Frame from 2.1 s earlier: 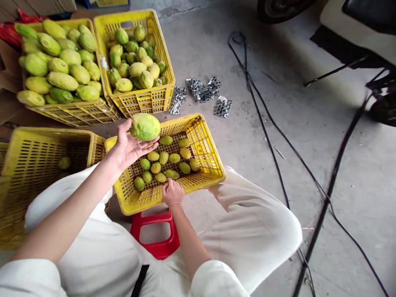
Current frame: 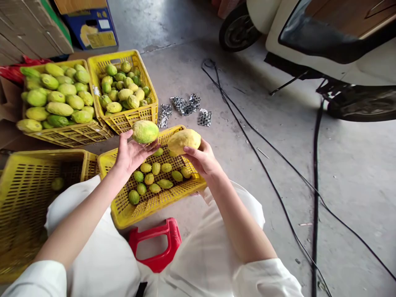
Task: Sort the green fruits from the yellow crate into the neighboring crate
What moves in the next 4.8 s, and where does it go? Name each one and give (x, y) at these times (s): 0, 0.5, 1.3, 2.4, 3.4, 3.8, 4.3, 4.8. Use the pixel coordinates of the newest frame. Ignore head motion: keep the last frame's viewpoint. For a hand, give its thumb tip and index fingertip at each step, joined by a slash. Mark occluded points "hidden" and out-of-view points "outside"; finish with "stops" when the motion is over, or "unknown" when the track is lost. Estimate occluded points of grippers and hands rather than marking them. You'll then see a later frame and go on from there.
green and pale yellow fruit: (145, 132) (150, 131) (150, 130) (154, 135) (151, 136) (155, 135) stops
yellow fruit with brown blemishes: (184, 141) (191, 135) (191, 130) (187, 133) (191, 127) stops
left hand: (132, 126)/(145, 127) (138, 125)/(148, 129) (138, 125)/(147, 125) (149, 132)/(152, 131) (146, 134)/(148, 133) (149, 136)/(151, 129) (147, 132)/(153, 129) (145, 130)/(149, 130)
right hand: (182, 146)/(184, 135) (194, 131)/(187, 132) (189, 130)/(190, 127) (182, 135)/(182, 129) (190, 125)/(189, 128) (190, 127)/(187, 128) (195, 124)/(189, 127) (193, 125)/(185, 127)

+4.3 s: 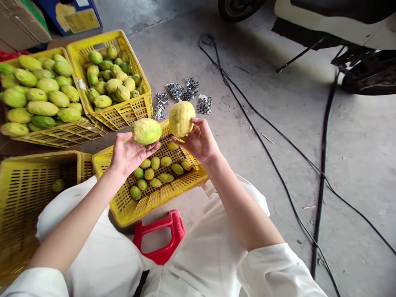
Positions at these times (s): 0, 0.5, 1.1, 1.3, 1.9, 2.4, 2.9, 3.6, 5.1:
yellow fruit with brown blemishes: (182, 119) (183, 121) (182, 117) (175, 123) (175, 126) (176, 123) (173, 121) (174, 127) (174, 126)
left hand: (135, 131)/(143, 125) (133, 128)/(139, 127) (131, 122)/(145, 128) (132, 122)/(145, 128) (152, 140)/(146, 134) (141, 131)/(140, 130) (150, 135)/(148, 136) (150, 138)/(147, 137) (144, 132)/(144, 133)
right hand: (189, 116)/(183, 120) (187, 117)/(179, 119) (184, 120)/(184, 116) (178, 126)/(179, 119) (178, 128)/(177, 117) (181, 126)/(180, 110) (181, 116)/(175, 119) (177, 125)/(181, 123) (181, 121)/(179, 123)

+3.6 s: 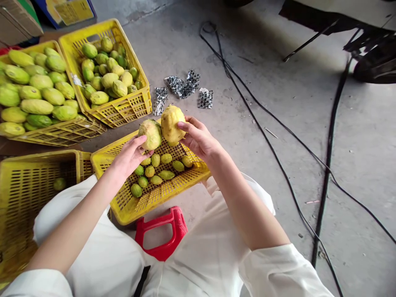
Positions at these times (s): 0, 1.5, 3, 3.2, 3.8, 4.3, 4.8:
left hand: (148, 136)/(145, 136) (141, 130)/(142, 131) (144, 132)/(143, 133) (145, 132)/(142, 134) (143, 129)/(142, 128) (144, 133)/(141, 133) (145, 136)/(144, 130)
right hand: (175, 122)/(180, 120) (180, 117)/(178, 119) (175, 122)/(176, 123) (173, 123)/(173, 123) (176, 119)/(176, 125) (173, 124)/(172, 125) (175, 124)/(177, 122)

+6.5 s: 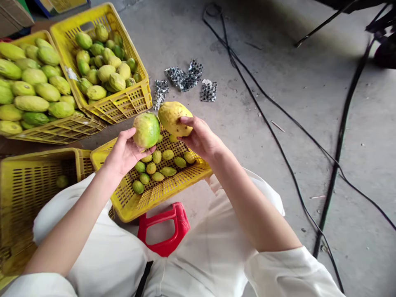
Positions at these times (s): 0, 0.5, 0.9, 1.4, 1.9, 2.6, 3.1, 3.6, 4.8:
green and pale yellow fruit: (146, 130) (139, 132) (143, 136) (144, 136) (141, 135) (138, 145) (95, 37) stops
yellow fruit with brown blemishes: (175, 118) (178, 123) (178, 122) (177, 123) (173, 128) (172, 131) (165, 134) (165, 154) hidden
yellow plastic crate with a few ripe fruits: (40, 200) (40, 200) (40, 200) (40, 200) (40, 200) (40, 200) (40, 200) (53, 224) (82, 193)
left hand: (137, 127)/(142, 126) (133, 124)/(136, 126) (141, 131)/(137, 131) (138, 130)/(137, 129) (136, 128)/(136, 128) (127, 139)/(131, 141) outside (36, 252)/(25, 263) (71, 255)/(74, 256)
right hand: (178, 114)/(176, 117) (169, 132)/(182, 110) (170, 127)/(180, 109) (173, 122)/(181, 113) (170, 125)/(173, 119) (170, 117)/(178, 118) (161, 124)/(169, 123) (166, 144)/(171, 142) unknown

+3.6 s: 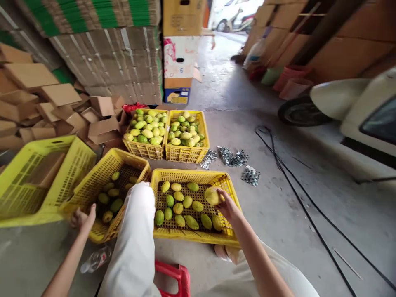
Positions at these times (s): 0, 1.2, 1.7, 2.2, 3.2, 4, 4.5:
yellow fruit with brown blemishes: (213, 196) hidden (90, 214) hidden hidden hidden hidden
yellow plastic crate with a few ripe fruits: (108, 194) (127, 188) (117, 188) (106, 187) (107, 176) stops
left hand: (95, 203)/(81, 206) (90, 228)/(86, 233) unknown

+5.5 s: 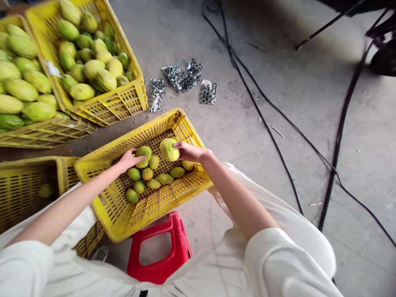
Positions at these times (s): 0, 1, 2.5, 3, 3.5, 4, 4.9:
yellow-green oval fruit: (143, 156) (116, 165) (101, 162) (98, 164) (107, 171) (109, 163) (115, 164)
yellow-green oval fruit: (170, 149) (166, 154) (158, 147) stops
left hand: (146, 157)/(140, 152) (115, 155)/(119, 155) (109, 152)/(110, 153) (118, 159)/(110, 153) (122, 166)/(117, 152) (113, 152)/(114, 150) (118, 157)/(118, 153)
right hand: (169, 144)/(164, 148) (159, 166)/(169, 137) (150, 152)/(157, 140) (147, 162)/(161, 133) (150, 154)/(158, 134) (154, 147)/(160, 136) (149, 153)/(161, 133)

